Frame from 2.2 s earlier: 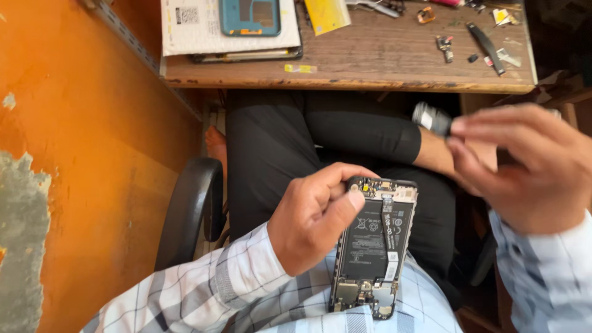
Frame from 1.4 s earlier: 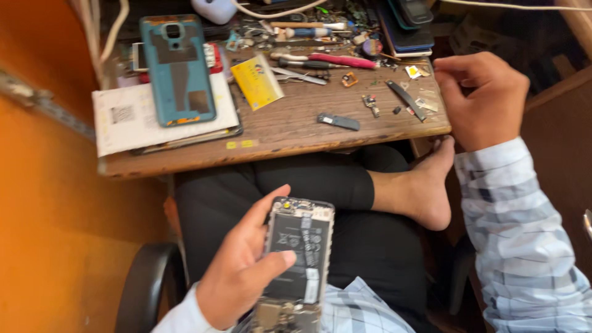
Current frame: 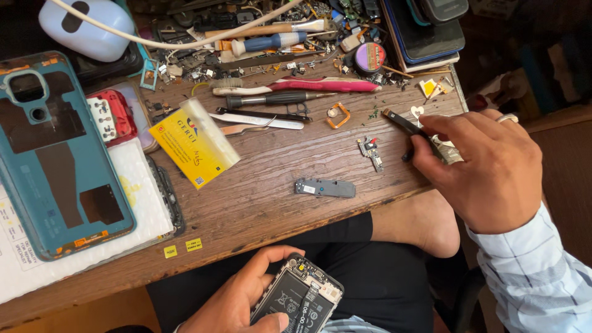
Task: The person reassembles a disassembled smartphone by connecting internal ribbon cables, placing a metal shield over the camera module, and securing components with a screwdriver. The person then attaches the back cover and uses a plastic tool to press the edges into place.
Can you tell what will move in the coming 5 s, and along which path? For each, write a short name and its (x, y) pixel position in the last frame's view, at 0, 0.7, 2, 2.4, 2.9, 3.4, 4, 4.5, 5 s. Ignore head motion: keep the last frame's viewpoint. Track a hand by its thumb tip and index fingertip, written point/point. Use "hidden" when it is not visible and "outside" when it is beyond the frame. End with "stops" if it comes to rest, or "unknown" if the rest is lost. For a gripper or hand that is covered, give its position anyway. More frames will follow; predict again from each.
opened smartphone: (292, 305) (293, 290) (309, 286) (311, 290) (312, 289) (311, 308) (320, 306) (319, 301) (318, 302)
black ribbon cable with white arrow: (413, 132) (473, 112) (373, 240) (311, 288) (290, 293) (290, 324) (302, 318) (298, 301) (297, 298)
left hand: (285, 318)/(299, 256) (289, 302)/(295, 246) (302, 286)/(279, 214) (284, 274)/(278, 210) (290, 266)/(285, 210) (300, 280)/(293, 211) (314, 283)/(297, 217) (324, 296)/(298, 210) (320, 288)/(294, 208)
right hand: (415, 138)/(425, 121) (490, 110)/(464, 110) (402, 249)/(395, 236) (339, 292)/(329, 269) (317, 298)/(307, 278) (332, 267)/(315, 204) (335, 255)/(323, 217) (332, 253)/(320, 222) (327, 252)/(315, 220)

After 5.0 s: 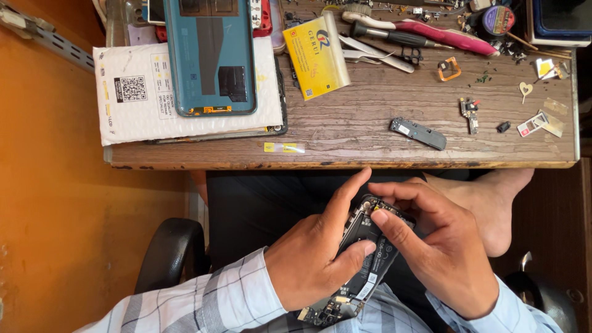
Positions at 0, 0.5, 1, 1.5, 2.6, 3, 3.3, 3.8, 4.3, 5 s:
opened smartphone: (359, 262) (359, 264) (358, 265) (359, 267) (361, 268) (363, 268) (363, 268) (364, 270) (373, 267) (349, 263)
black ribbon cable with white arrow: (357, 242) (361, 240) (362, 237) (364, 239) (367, 239) (369, 239) (370, 239) (380, 244) (389, 249) (381, 274)
left hand: (368, 248)/(360, 168) (369, 247)/(361, 169) (365, 245)/(360, 169) (368, 249)/(361, 170) (370, 251)/(364, 168) (375, 252)/(368, 167) (376, 251)/(367, 168) (383, 255)/(378, 164) (314, 214)/(362, 198) (384, 288)/(378, 269)
right hand: (377, 220)/(373, 187) (383, 222)/(371, 195) (381, 225)/(367, 198) (379, 226)/(366, 200) (381, 225)/(370, 201) (391, 228)/(378, 199) (388, 228)/(377, 200) (396, 230)/(381, 203) (440, 227)/(416, 225) (411, 286)/(390, 270)

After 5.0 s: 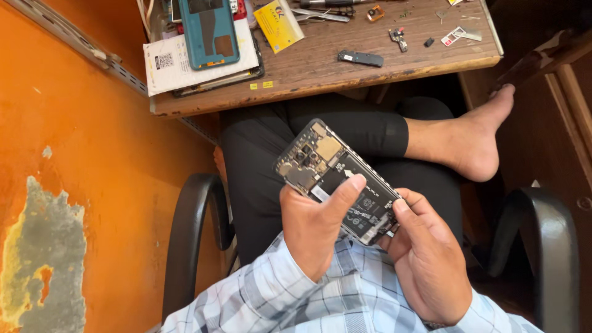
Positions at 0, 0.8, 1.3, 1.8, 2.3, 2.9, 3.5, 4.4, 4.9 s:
opened smartphone: (339, 181) (350, 177) (366, 182) (369, 185) (372, 187) (373, 182) stops
black ribbon cable with white arrow: (367, 185) (380, 192) (392, 197) (395, 200) (394, 203) (399, 197) (401, 190) stops
left hand: (361, 180)/(356, 169) (373, 178)/(370, 167) (386, 188)/(385, 176) (391, 192)/(388, 177) (392, 192)/(391, 176) (398, 188)/(392, 171) (400, 196)/(388, 159) (401, 201)/(368, 146) (403, 203)/(371, 149)
right hand: (402, 201)/(383, 194) (403, 227)/(389, 215) (408, 236)/(396, 224) (415, 233)/(397, 227) (413, 236)/(394, 226) (411, 237)/(394, 220) (412, 232)/(396, 215) (416, 230)/(396, 208) (413, 234)/(399, 203)

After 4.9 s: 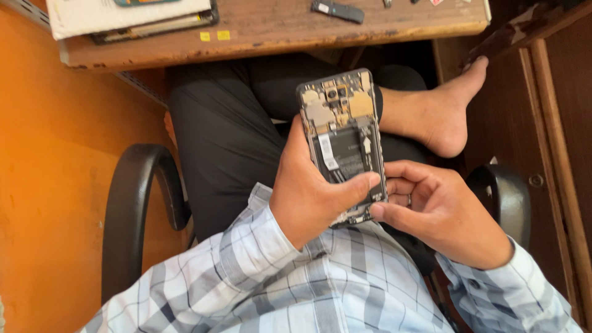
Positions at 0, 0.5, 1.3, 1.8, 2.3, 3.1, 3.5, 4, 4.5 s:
opened smartphone: (342, 148) (370, 169) (374, 174) (380, 173) (376, 173) (334, 160) (338, 164) (344, 166) (335, 148)
black ribbon cable with white arrow: (372, 163) (385, 189) (389, 191) (393, 188) (390, 188) (358, 173) (362, 177) (366, 177) (359, 159)
left hand: (372, 176)/(341, 115) (387, 204)/(354, 134) (390, 198)/(363, 151) (393, 199)/(365, 153) (390, 196)/(364, 152) (359, 162)/(339, 124) (364, 173)/(344, 126) (367, 177)/(347, 129) (361, 161)/(336, 116)
right hand: (379, 208)/(366, 175) (401, 159)/(392, 141) (407, 163)/(396, 154) (407, 162)/(394, 150) (407, 163)/(392, 148) (373, 227)/(382, 215) (380, 233)/(372, 220) (379, 230)/(372, 218) (395, 200)/(396, 184)

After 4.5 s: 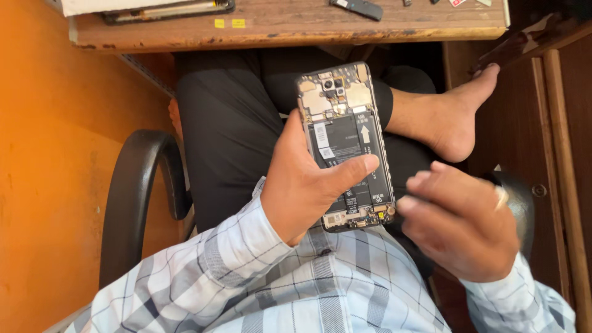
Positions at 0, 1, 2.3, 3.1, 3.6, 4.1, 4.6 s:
opened smartphone: (346, 146) (286, 138) (286, 146) (284, 143) (298, 146) (328, 169) (352, 195)
black ribbon cable with white arrow: (370, 159) (310, 161) (309, 168) (307, 165) (330, 168) (354, 186) (368, 209)
left hand: (372, 161)/(348, 114) (307, 159)/(281, 95) (305, 169)/(280, 105) (303, 165)/(277, 100) (329, 174)/(295, 117) (353, 189)/(329, 134) (366, 217)/(339, 170)
right hand: (402, 202)/(405, 186) (332, 203)/(322, 196) (325, 209)/(319, 206) (330, 211)/(316, 204) (338, 214)/(326, 207) (395, 179)/(368, 155) (379, 174)/(362, 167)

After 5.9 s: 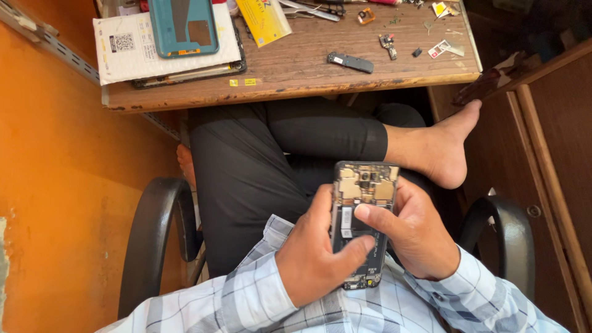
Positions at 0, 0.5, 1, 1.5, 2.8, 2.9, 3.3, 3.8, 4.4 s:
opened smartphone: (363, 224) (304, 178) (298, 121) (308, 141) (284, 125) (282, 123) (285, 119) (280, 116) (278, 117)
black ribbon cable with white arrow: (376, 240) (325, 185) (321, 127) (320, 152) (304, 131) (302, 128) (304, 122) (295, 99) (297, 95)
fingerprint sensor with orange flex: (365, 16) (365, 16) (365, 16) (365, 16) (369, 23) (366, 30) (333, 64) (284, 116) (278, 107)
left hand: (367, 241)/(353, 194) (304, 184)/(302, 148) (296, 131)/(293, 89) (287, 127)/(300, 132) (253, 109)/(278, 100) (252, 106)/(278, 99) (275, 118)/(279, 96) (276, 116)/(269, 90) (272, 113)/(268, 92)
right hand: (363, 209)/(356, 183) (459, 196)/(453, 174) (330, 232)/(311, 224) (345, 104)/(336, 91) (373, 38)/(381, 31) (388, 39)/(389, 33) (382, 78)/(383, 82) (299, 125)/(301, 109) (291, 124)/(300, 99)

